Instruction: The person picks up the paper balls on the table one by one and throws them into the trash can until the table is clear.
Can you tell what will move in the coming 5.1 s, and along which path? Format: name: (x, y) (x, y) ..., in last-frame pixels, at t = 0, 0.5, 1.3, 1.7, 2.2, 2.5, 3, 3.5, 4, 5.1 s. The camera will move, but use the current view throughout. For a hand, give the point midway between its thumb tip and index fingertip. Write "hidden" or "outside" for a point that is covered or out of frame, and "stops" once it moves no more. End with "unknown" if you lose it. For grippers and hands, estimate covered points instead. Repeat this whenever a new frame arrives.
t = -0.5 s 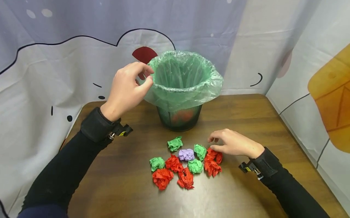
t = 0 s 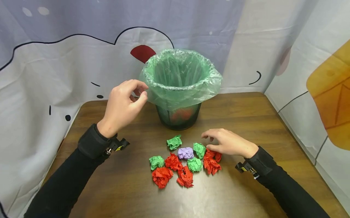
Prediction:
green paper ball: (199, 150) (199, 150) (199, 149) (200, 143) (207, 133) (208, 126) (210, 114) (210, 96) (206, 69) (199, 44)
left hand: (144, 92) (146, 108) (149, 121) (151, 125) (152, 129) (152, 131) (152, 133) (153, 136) (153, 138) (153, 145)
right hand: (202, 142) (197, 144) (193, 148) (196, 142) (202, 132) (203, 126) (204, 113) (204, 96) (201, 69) (194, 46)

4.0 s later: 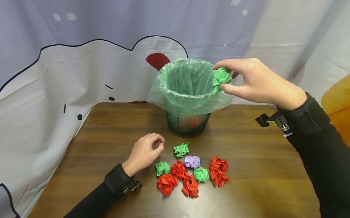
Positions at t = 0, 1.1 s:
green paper ball: (221, 79) (215, 55)
right hand: (217, 78) (210, 56)

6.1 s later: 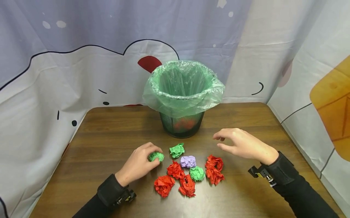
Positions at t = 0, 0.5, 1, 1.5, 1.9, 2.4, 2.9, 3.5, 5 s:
green paper ball: (156, 157) (153, 143) (150, 124) (148, 110) (149, 100) (154, 85) (161, 75) (167, 74) hidden
left hand: (159, 155) (155, 141) (150, 123) (148, 109) (149, 98) (153, 86) (160, 77) (167, 74) (159, 82)
right hand: (213, 142) (212, 145) (212, 146) (212, 148) (213, 148) (213, 149) (213, 150) stops

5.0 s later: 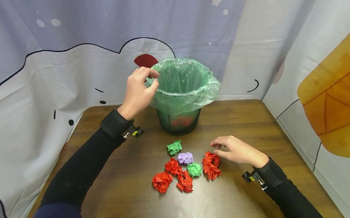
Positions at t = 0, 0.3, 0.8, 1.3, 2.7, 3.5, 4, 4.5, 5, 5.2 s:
red paper ball: (211, 159) (211, 159) (211, 159) (211, 159) (213, 157) (214, 139) (216, 123) (215, 98) (207, 75) (202, 69)
left hand: (155, 79) (149, 85) (146, 110) (147, 126) (151, 136) (153, 138) (153, 139) (153, 140) (153, 143) (153, 143)
right hand: (209, 148) (209, 149) (209, 151) (207, 157) (207, 157) (209, 141) (210, 126) (209, 101) (202, 78) (198, 73)

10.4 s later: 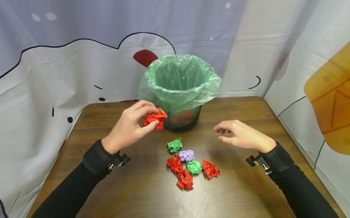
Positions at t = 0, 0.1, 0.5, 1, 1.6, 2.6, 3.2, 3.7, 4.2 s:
red paper ball: (155, 119) (154, 113) (151, 92) (154, 71) (167, 81) hidden hidden hidden hidden
left hand: (157, 119) (155, 113) (152, 92) (153, 72) (163, 65) (145, 85) (146, 108) (150, 117) (152, 123)
right hand: (214, 135) (213, 136) (213, 137) (213, 139) (213, 140) (211, 143) (209, 147) (209, 152) (206, 157)

